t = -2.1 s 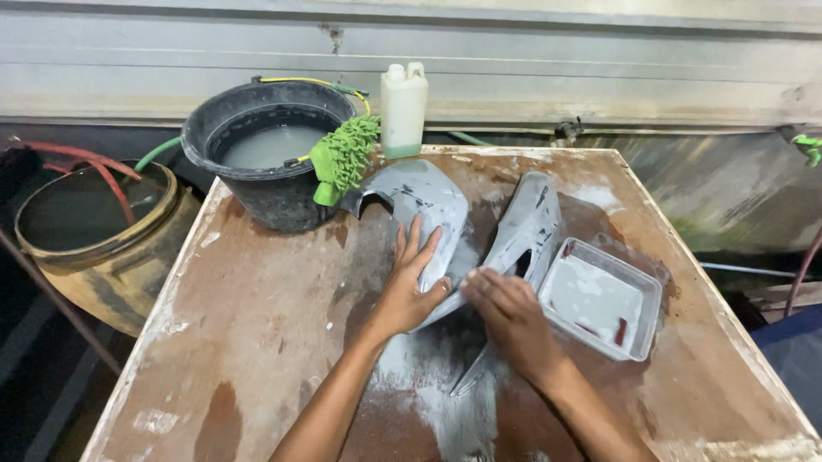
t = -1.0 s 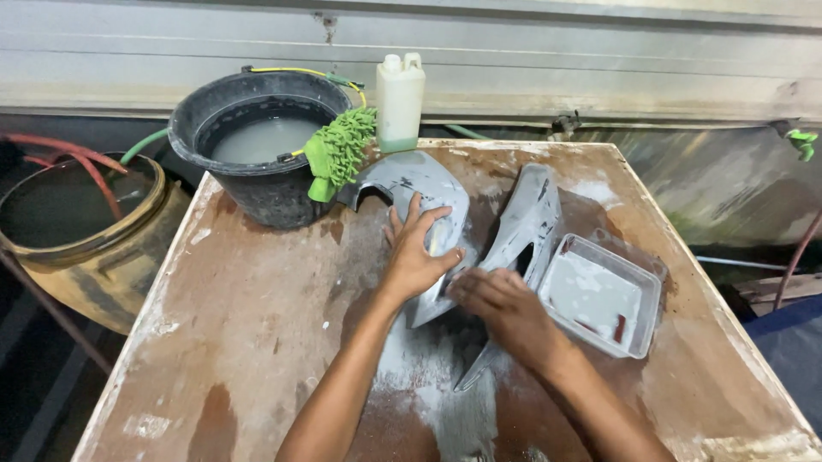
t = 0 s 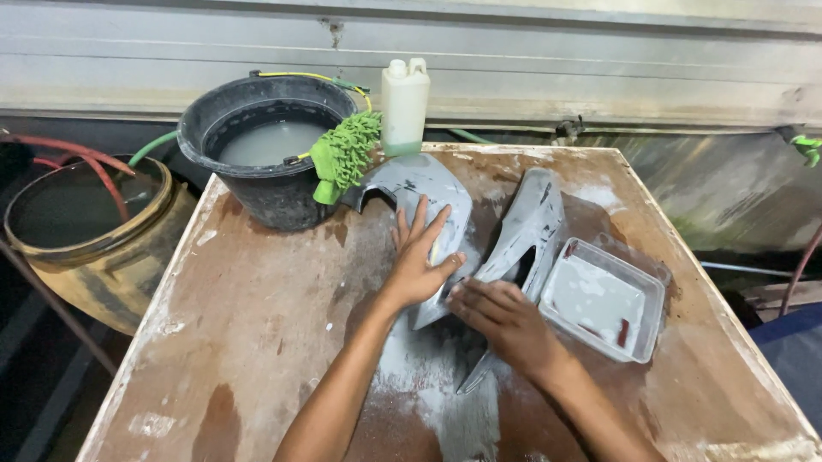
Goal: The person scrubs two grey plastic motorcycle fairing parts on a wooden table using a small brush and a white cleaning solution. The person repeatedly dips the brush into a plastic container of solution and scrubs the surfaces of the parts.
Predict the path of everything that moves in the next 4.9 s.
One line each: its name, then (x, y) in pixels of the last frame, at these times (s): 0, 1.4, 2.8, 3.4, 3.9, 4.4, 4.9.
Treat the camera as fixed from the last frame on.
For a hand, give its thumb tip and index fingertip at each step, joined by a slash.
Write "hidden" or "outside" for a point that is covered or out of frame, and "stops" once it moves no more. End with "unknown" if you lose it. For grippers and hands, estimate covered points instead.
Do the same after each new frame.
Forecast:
small scrubbing pad: (451, 295) (465, 283) (481, 262) (465, 279) (475, 275) (486, 260) (479, 264)
left hand: (463, 259)/(450, 207) (462, 260)/(446, 210) (456, 316)/(434, 240) (446, 314)/(446, 254) (437, 315)/(446, 261) (414, 287)/(447, 262) (423, 262)/(453, 225)
right hand: (470, 319)/(447, 302) (479, 312)/(458, 290) (493, 279)/(474, 266) (476, 303)/(461, 283) (486, 303)/(470, 282) (498, 282)/(478, 260) (484, 288)/(469, 266)

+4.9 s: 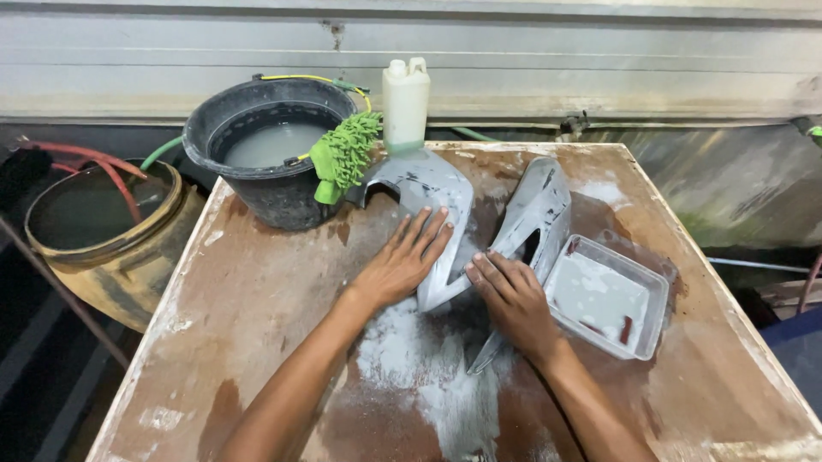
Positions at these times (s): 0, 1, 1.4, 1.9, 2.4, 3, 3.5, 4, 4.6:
small scrubbing pad: (474, 263) (478, 297) (470, 309) (498, 273) (464, 315) (481, 297) (469, 309) (485, 297) (495, 281)
left hand: (420, 262)/(449, 225) (471, 256)/(472, 249) (473, 261)/(473, 223) (473, 263)/(465, 215) stops
right hand: (479, 287)/(464, 265) (495, 316)/(474, 307) (491, 335)/(466, 318) (512, 299)/(493, 277) (480, 350)/(459, 322) (491, 323)/(478, 303) (477, 348)/(466, 318) (492, 319)/(479, 300) (506, 310)/(490, 283)

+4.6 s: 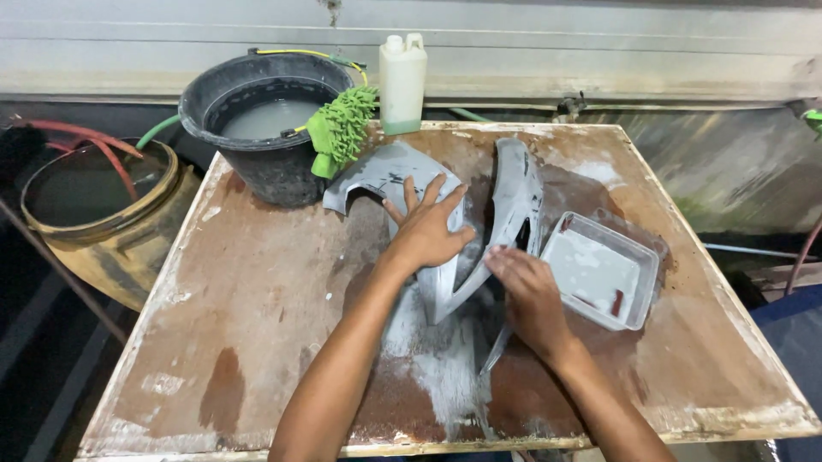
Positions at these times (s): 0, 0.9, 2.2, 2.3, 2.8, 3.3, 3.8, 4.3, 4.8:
small scrubbing pad: (491, 254) (560, 249) (492, 241) (471, 262) (464, 283) (490, 252) (471, 284) (476, 271) (472, 278)
right hand: (500, 283)/(485, 256) (555, 277)/(559, 258) (507, 258)/(487, 244) (481, 283)/(464, 268) (478, 306)/(461, 292) (495, 279)/(479, 255) (480, 311)/(462, 288) (485, 298)/(469, 278) (492, 298)/(465, 285)

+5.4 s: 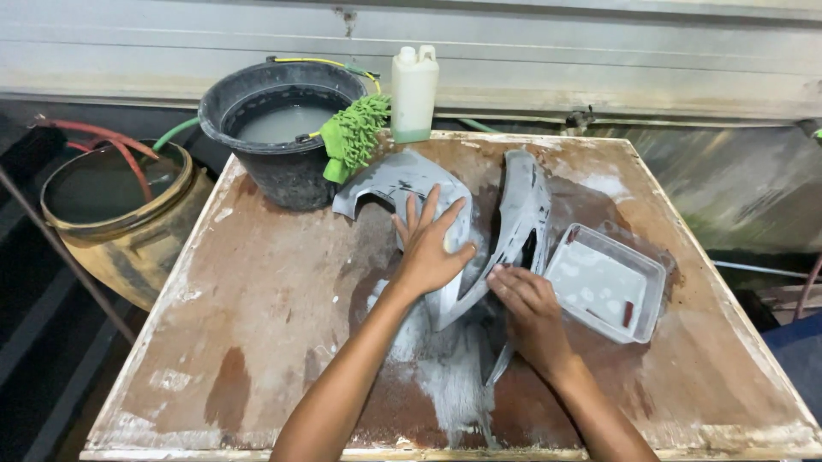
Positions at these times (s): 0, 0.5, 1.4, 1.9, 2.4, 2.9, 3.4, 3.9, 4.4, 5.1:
small scrubbing pad: (495, 272) (456, 311) (488, 273) (455, 307) (493, 265) (448, 308) (492, 266) (455, 302) (489, 274) (482, 277)
right hand: (507, 304)/(489, 277) (464, 330)/(450, 315) (493, 302)/(482, 277) (467, 335)/(449, 318) (501, 291)/(486, 268) (454, 337)/(441, 316) (498, 289)/(485, 268) (466, 333)/(454, 315) (492, 295)/(483, 275) (490, 301)/(473, 283)

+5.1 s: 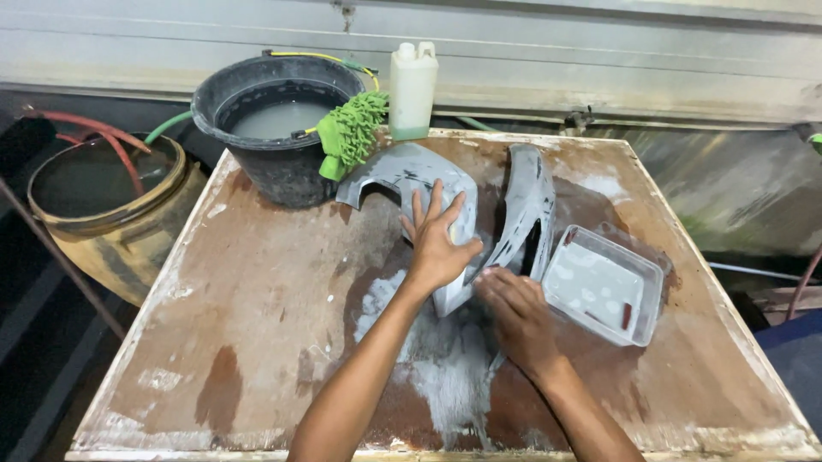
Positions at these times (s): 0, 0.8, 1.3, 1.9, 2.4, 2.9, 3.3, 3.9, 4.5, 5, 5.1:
small scrubbing pad: (483, 276) (452, 308) (478, 284) (490, 268) (461, 294) (482, 277) (483, 279) (463, 299) (462, 298) (474, 288) (499, 268)
right hand: (491, 301)/(475, 282) (466, 334)/(452, 320) (480, 307)/(469, 288) (495, 292)/(483, 271) (473, 316)/(455, 298) (489, 301)/(475, 283) (487, 305)/(476, 285) (473, 326)/(463, 310) (475, 323)/(461, 302) (477, 310)/(464, 297) (504, 292)/(490, 269)

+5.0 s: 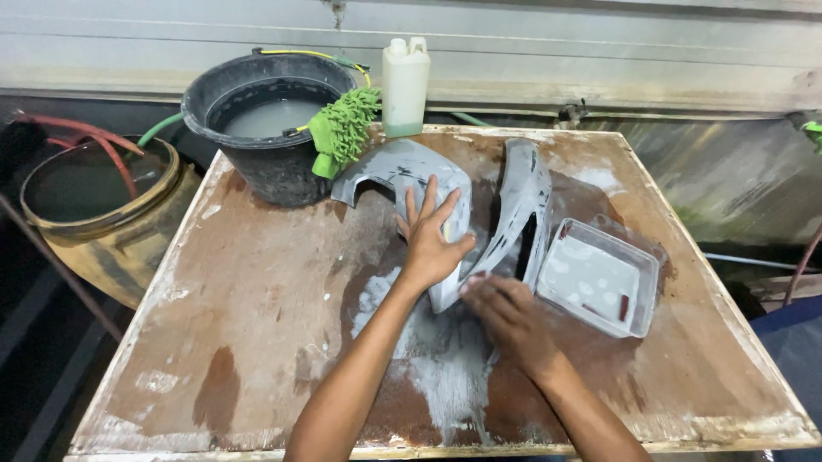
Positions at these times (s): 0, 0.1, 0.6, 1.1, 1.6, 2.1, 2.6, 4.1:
small scrubbing pad: (469, 284) (494, 263) (457, 296) (466, 286) (495, 264) (451, 302) (489, 268) (481, 272)
right hand: (472, 306)/(460, 293) (499, 288)/(485, 264) (468, 318)/(456, 305) (474, 313)/(462, 296) (498, 287)/(487, 265) (456, 330)/(445, 314) (499, 293)/(482, 272) (486, 296)/(476, 279)

